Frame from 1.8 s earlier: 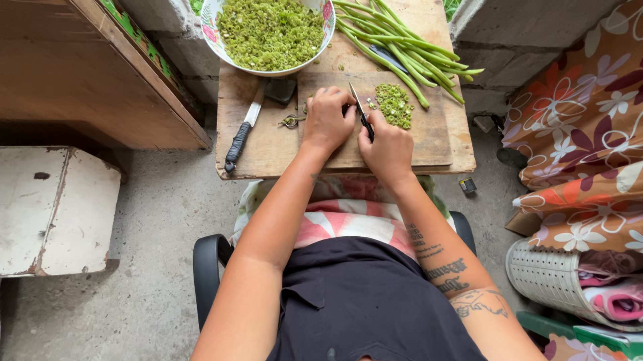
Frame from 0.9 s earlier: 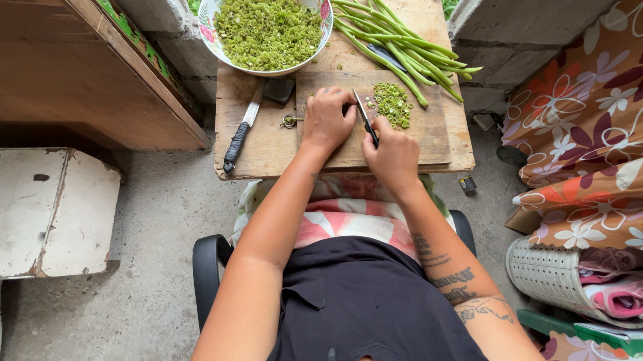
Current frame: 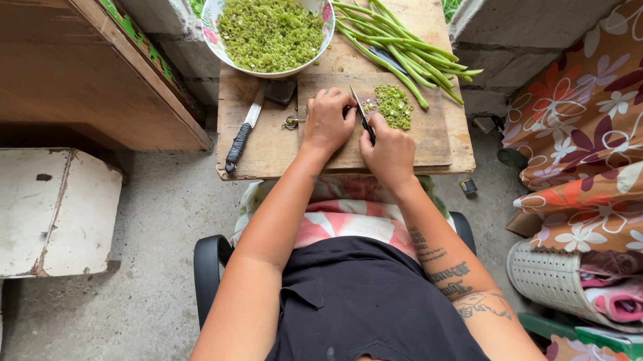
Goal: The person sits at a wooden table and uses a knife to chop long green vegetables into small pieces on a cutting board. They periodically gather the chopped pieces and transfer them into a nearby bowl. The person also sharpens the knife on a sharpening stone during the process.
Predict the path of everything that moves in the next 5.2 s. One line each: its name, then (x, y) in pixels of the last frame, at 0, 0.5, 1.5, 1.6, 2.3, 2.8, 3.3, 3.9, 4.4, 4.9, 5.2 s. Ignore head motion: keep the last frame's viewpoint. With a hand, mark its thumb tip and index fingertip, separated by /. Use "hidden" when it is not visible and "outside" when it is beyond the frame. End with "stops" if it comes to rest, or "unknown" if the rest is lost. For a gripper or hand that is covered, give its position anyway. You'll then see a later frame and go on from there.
small black-handled paring knife: (363, 115) (370, 125) (372, 119) (372, 121) (364, 115) (366, 121) (370, 121) (366, 117) (370, 123) (367, 117) (373, 125)
right hand: (363, 131)/(370, 126) (372, 140)/(379, 135) (372, 132)/(380, 128) (372, 132)/(380, 129) (365, 130)/(371, 124) (366, 136)/(373, 131) (371, 135)/(379, 131) (367, 131)/(374, 127) (372, 137)/(379, 133) (368, 132)/(375, 127) (374, 139)/(381, 136)

